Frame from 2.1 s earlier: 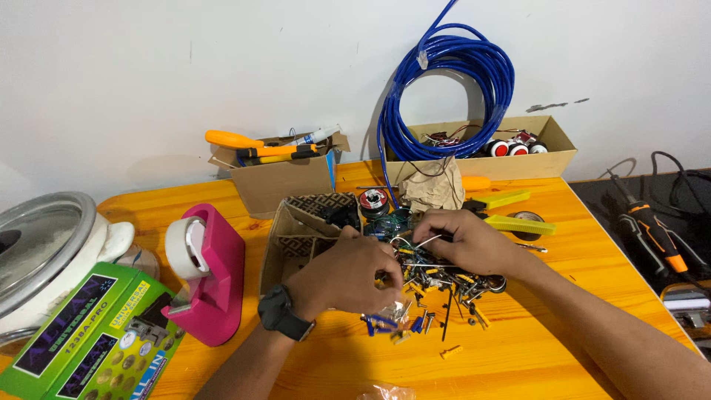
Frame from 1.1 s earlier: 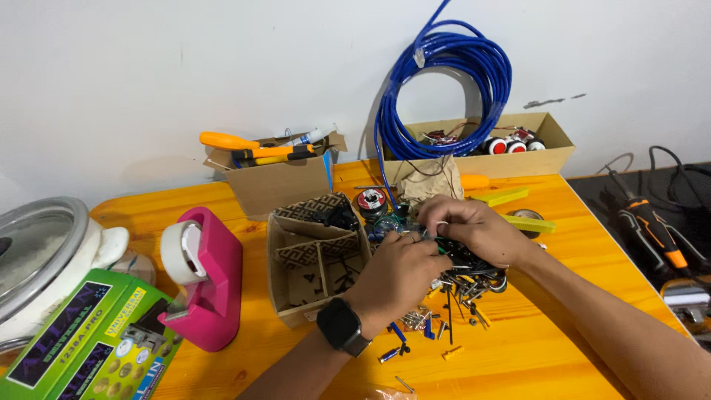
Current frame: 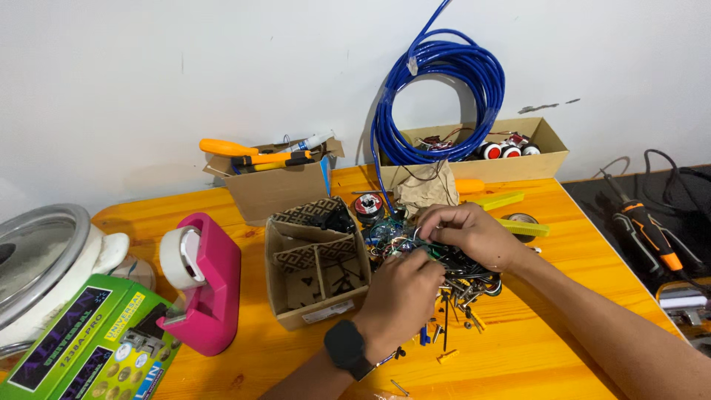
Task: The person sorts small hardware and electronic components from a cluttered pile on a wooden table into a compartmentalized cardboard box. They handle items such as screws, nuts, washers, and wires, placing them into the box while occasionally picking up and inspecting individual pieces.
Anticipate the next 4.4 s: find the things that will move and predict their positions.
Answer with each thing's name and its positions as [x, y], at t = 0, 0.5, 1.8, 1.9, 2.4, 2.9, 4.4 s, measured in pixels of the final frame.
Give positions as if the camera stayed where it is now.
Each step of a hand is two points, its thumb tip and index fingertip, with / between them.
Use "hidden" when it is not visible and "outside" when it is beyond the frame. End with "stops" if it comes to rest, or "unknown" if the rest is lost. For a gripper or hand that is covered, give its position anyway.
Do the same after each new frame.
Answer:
left hand: [436, 281]/[437, 279] [417, 253]/[420, 250] [387, 240]/[390, 241] [386, 242]/[389, 241] [383, 239]/[384, 233] [385, 234]/[384, 231] [260, 199]/[262, 194]
right hand: [430, 239]/[425, 243] [425, 233]/[415, 226] [402, 243]/[396, 243] [403, 241]/[397, 242] [404, 247]/[401, 240] [398, 239]/[396, 234] [322, 223]/[321, 217]

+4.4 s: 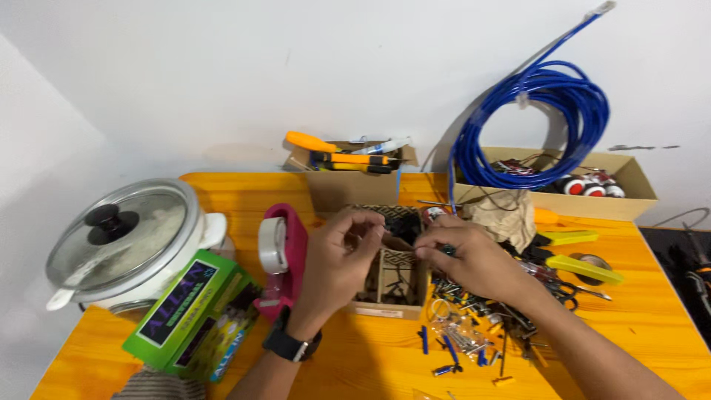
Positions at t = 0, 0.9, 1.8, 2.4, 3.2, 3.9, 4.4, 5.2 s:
left hand: [381, 231]/[380, 224] [369, 245]/[370, 238] [476, 270]/[471, 265] [445, 247]/[442, 242] [465, 265]/[461, 251] [399, 269]/[393, 273] [452, 271]/[440, 260] [468, 268]/[469, 260]
right hand: [421, 255]/[419, 248] [385, 254]/[383, 245] [509, 286]/[501, 282] [498, 294]/[496, 289] [483, 261]/[482, 253] [486, 314]/[480, 305] [478, 272]/[475, 267] [479, 264]/[477, 247]

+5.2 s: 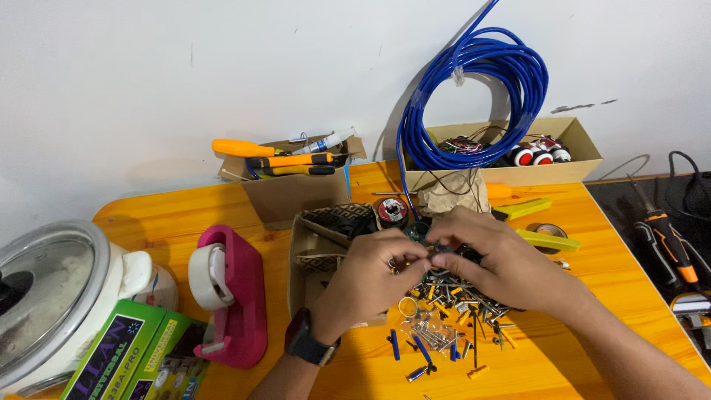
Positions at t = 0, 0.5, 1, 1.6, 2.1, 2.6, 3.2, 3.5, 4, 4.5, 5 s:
left hand: [428, 268]/[429, 257] [420, 265]/[420, 260] [358, 289]/[353, 292] [378, 276]/[364, 275] [392, 261]/[385, 250] [390, 257]/[385, 248] [395, 264]/[392, 258] [396, 264]/[393, 258] [398, 263]/[395, 258] [410, 271]/[398, 266] [311, 280]/[306, 281]
right hand: [439, 263]/[435, 243] [445, 292]/[438, 288] [437, 256]/[435, 248] [423, 296]/[418, 292] [418, 301]/[419, 298] [428, 299]/[422, 297] [459, 264]/[455, 255] [455, 252]/[441, 236] [429, 302]/[428, 298] [419, 264]/[421, 258] [418, 278]/[411, 270]

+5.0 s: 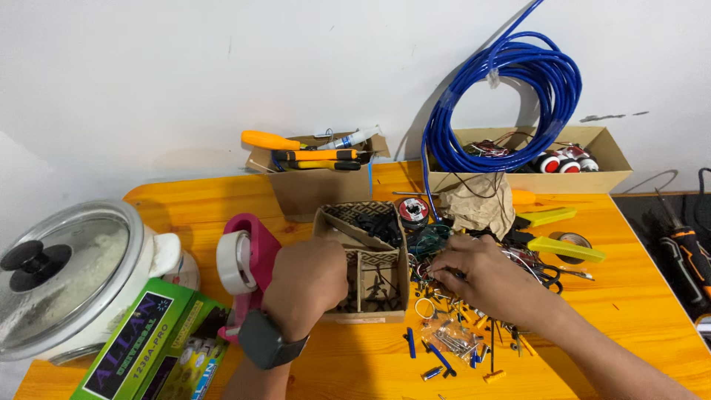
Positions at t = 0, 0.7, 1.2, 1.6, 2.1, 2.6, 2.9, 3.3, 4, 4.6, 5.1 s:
left hand: [332, 275]/[327, 275] [397, 267]/[384, 258] [410, 271]/[398, 270] [430, 274]/[419, 274] [342, 258]/[338, 262] [363, 260]/[360, 257] [422, 277]/[404, 275] [422, 274]/[409, 272] [331, 258]/[334, 252] [434, 268]/[435, 256] [415, 257]/[415, 255]
right hand: [438, 279]/[432, 271] [440, 298]/[440, 296] [437, 310]/[440, 304] [434, 274]/[436, 275] [444, 317]/[446, 311] [436, 292]/[435, 288] [432, 276]/[431, 271] [431, 277]/[431, 271] [434, 302]/[419, 293] [439, 263]/[431, 264] [445, 262]/[438, 251]

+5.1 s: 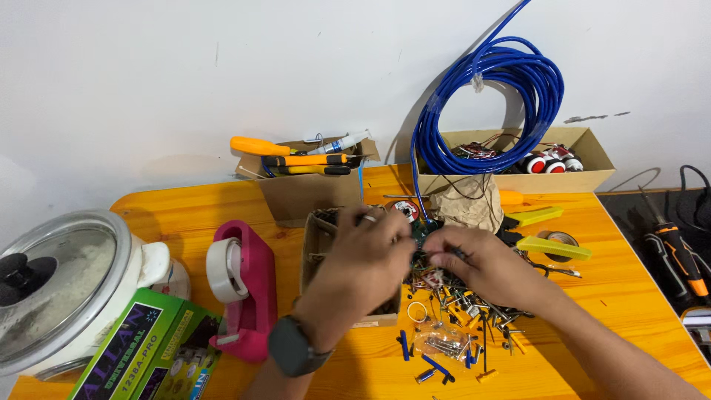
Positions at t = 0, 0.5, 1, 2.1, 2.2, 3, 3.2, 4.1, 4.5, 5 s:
red, white and black wire bundle: hidden [474, 240] [481, 262] [476, 250] [480, 239] [483, 232] [506, 199] [523, 131] [495, 144] [489, 152]
left hand: [405, 259]/[405, 256] [324, 271]/[325, 267] [373, 253]/[368, 255] [443, 256]/[444, 232] [451, 250]/[450, 208] [478, 254]/[458, 195] [494, 273]/[485, 234] [495, 168]/[497, 173] [481, 139]/[480, 132] [484, 150]/[477, 129]
right hand: [436, 262]/[429, 252] [491, 207]/[485, 199] [499, 209]/[495, 199] [487, 250]/[473, 238] [490, 243]/[478, 234] [495, 229]/[485, 229] [520, 193]/[506, 186] [550, 127]/[541, 115] [515, 143]/[516, 135] [505, 157]/[503, 147]

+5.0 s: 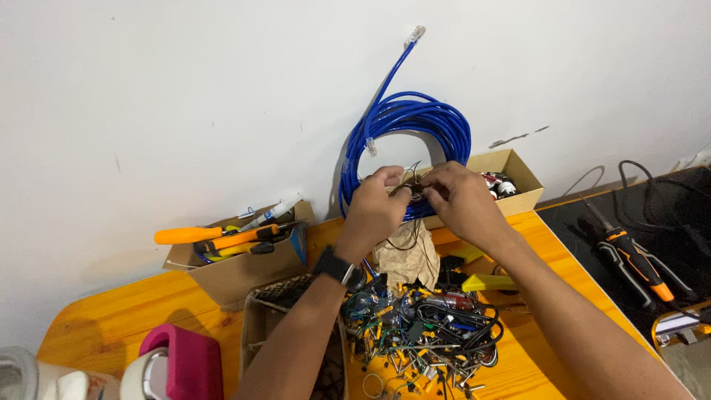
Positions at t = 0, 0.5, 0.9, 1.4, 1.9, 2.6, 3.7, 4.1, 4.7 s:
thin green wire: [370, 304] [370, 304] [362, 296] [351, 287] [363, 278] [354, 261] [363, 276] [405, 275] [392, 275]
left hand: [408, 189]/[400, 167] [362, 268]/[359, 248] [334, 288]/[337, 266] [329, 288]/[330, 247] [344, 281]/[344, 244] [343, 265]/[353, 269] [346, 266]/[363, 271] [366, 281]/[381, 289] [361, 280]/[373, 263]
right hand: [429, 192]/[426, 182] [394, 282]/[394, 273] [378, 365]/[332, 307] [372, 279]/[367, 272] [373, 275]/[382, 269] [379, 290]/[363, 249] [376, 299]/[371, 298] [381, 263]/[374, 261] [379, 277]/[367, 275]

